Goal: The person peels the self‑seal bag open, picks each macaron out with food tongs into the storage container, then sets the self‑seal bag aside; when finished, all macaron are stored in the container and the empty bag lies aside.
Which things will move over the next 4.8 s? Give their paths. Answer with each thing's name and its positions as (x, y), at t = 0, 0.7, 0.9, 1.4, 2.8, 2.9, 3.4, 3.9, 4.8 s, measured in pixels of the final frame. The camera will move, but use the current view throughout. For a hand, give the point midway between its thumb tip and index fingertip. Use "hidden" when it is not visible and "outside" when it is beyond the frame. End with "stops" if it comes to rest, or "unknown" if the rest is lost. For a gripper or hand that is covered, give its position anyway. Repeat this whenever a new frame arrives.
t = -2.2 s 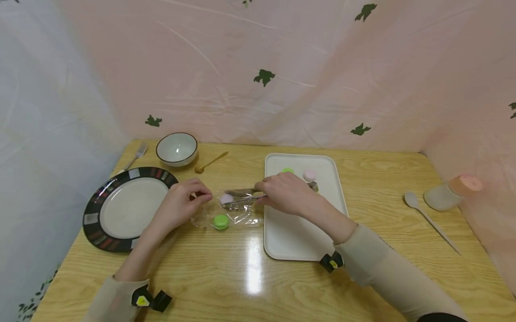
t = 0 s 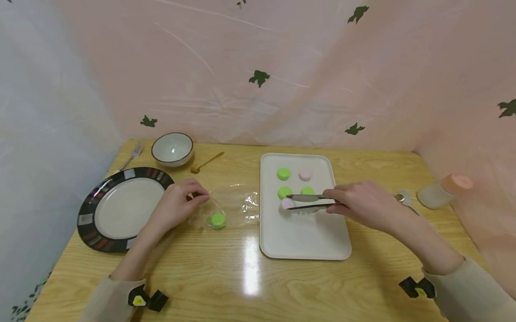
metal food tongs: (340, 201) (335, 206) (335, 206) (335, 206) (335, 205) (335, 205) (336, 205) (321, 194) (264, 196)
pink macaron: (287, 204) (285, 213) stops
right hand: (328, 208) (323, 212) (323, 212) (323, 213) (324, 214) (324, 214) (323, 212) (311, 202) (260, 206)

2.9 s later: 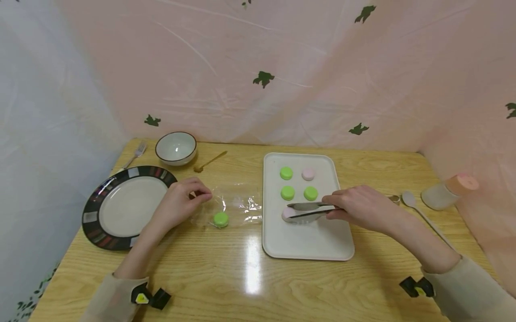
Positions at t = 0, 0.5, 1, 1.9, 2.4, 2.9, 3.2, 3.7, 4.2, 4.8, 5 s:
metal food tongs: (339, 206) (339, 205) (325, 195) (268, 196) (262, 199) (262, 200) (262, 200) (262, 199) (262, 200) (312, 187) (343, 188)
green macaron: (221, 219) (221, 219) (221, 219) (221, 219) (221, 219) (220, 215) (220, 215) (220, 214) (220, 214) (262, 197) (286, 193)
right hand: (327, 214) (326, 213) (315, 203) (264, 206) (259, 210) (258, 211) (259, 210) (259, 211) (259, 210) (303, 197) (327, 197)

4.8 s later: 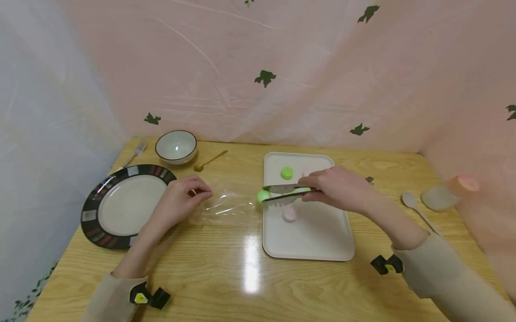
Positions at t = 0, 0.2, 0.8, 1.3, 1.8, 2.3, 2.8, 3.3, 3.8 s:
metal food tongs: (314, 188) (345, 188) (372, 211) (369, 211) (371, 211) (371, 211) (371, 211) (371, 212) (374, 207)
green macaron: (263, 197) (287, 193) (312, 212) stops
right hand: (304, 198) (328, 197) (356, 216) (353, 215) (355, 217) (359, 220) (359, 220) (359, 220) (357, 214)

